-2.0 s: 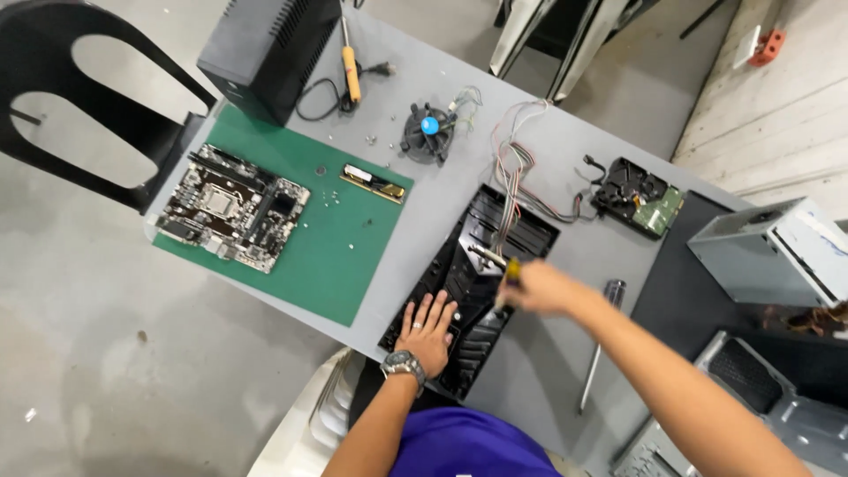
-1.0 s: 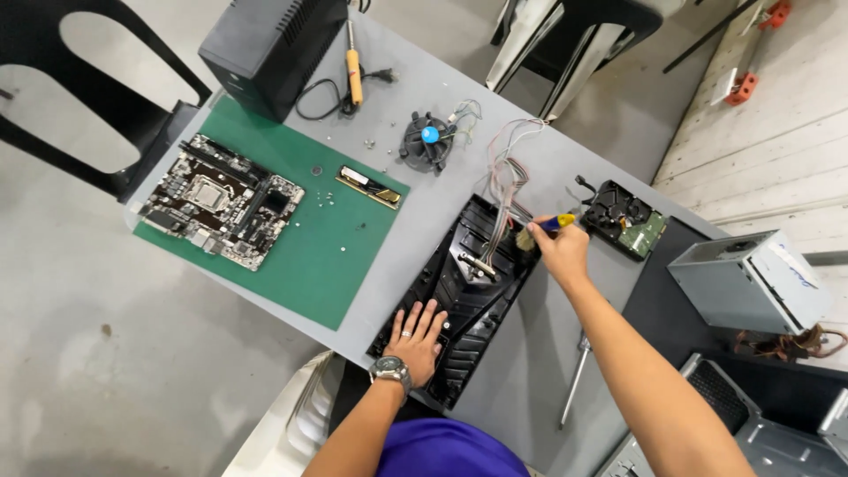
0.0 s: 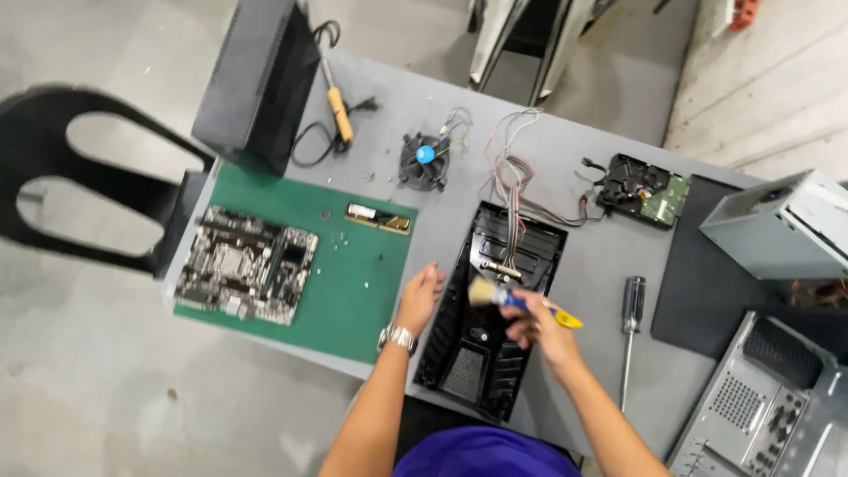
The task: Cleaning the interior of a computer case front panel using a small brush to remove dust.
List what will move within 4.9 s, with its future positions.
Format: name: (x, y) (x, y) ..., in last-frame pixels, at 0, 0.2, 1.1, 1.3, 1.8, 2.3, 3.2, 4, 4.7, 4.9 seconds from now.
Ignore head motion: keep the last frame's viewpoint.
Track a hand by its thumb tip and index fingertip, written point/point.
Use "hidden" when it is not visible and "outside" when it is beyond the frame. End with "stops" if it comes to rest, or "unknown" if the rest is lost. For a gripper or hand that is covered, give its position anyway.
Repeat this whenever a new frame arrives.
small brush with blue and yellow handle: (522, 303) (511, 265) (507, 296) (462, 331) (489, 344) (520, 372) (473, 382) (479, 318) (504, 286) (482, 281)
left hand: (431, 270)/(437, 265) (452, 256)/(456, 253) (460, 270)/(460, 257) (458, 272)/(459, 258) (457, 265)/(457, 253) (456, 274)/(444, 268) (449, 300)/(441, 285) stops
right hand: (529, 299)/(513, 292) (516, 267)/(507, 256) (510, 288)/(495, 286) (453, 337)/(452, 317) (493, 341)/(479, 332) (517, 362)/(510, 380) (476, 373)/(467, 376) (469, 322)/(469, 317) (499, 284)/(497, 277) (475, 284)/(474, 274)

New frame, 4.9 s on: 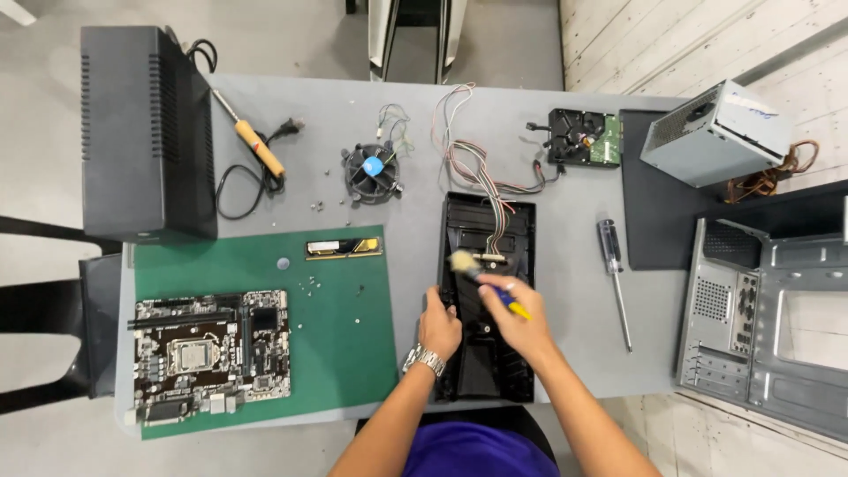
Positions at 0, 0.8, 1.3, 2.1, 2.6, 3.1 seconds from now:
black computer case front panel with wires: (486, 298) (486, 304) (490, 308) (489, 308) (518, 306) (501, 308)
small brush with blue and yellow handle: (489, 285) (569, 244) (522, 221) (544, 300) (591, 361) (570, 326)
left hand: (449, 307)/(438, 289) (447, 312)/(440, 292) (451, 312)/(445, 294) (452, 313)/(445, 293) (518, 331)/(512, 307) (482, 335)/(445, 319)
right hand: (483, 289)/(478, 280) (570, 237)/(562, 237) (521, 217)/(511, 220) (537, 294)/(540, 307) (567, 336)/(581, 360) (562, 312)/(557, 327)

